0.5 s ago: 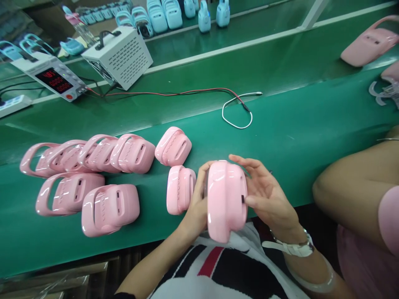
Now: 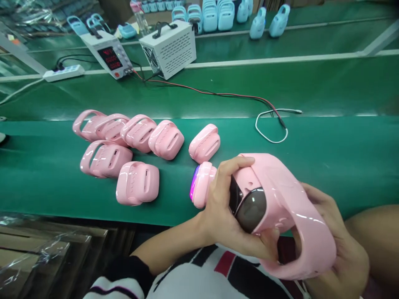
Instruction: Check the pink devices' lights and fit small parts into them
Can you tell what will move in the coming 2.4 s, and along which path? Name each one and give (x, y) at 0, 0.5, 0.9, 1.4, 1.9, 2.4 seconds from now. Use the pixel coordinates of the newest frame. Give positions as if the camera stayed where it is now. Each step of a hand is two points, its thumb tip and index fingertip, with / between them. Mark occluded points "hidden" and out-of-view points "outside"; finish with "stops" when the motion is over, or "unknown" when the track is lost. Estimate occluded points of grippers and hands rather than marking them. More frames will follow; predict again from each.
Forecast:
pink handled speaker with light: (202, 184) (202, 184) (217, 182) (319, 89) (333, 93) (333, 93)
pink handled speaker with light: (277, 208) (145, 182) (155, 181) (170, 187) (205, 201) (242, 195)
right hand: (292, 216)/(284, 214) (263, 192)/(262, 197) (205, 190)/(211, 191) (304, 67)/(311, 73) (307, 123)/(305, 124) (275, 184)/(270, 183)

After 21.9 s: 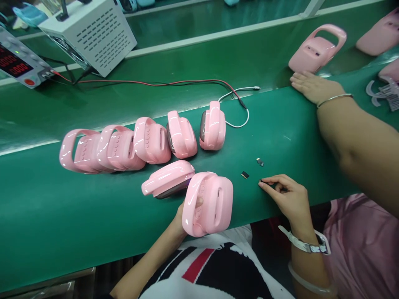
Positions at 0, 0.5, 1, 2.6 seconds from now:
pink handled speaker with light: hidden hidden (220, 201) (266, 55)
pink handled speaker with dark front: (170, 179) (170, 179) (170, 179) (198, 206)
right hand: (260, 182)/(261, 182) (261, 182)/(264, 184) (262, 202)/(262, 199) (262, 180)/(262, 180)

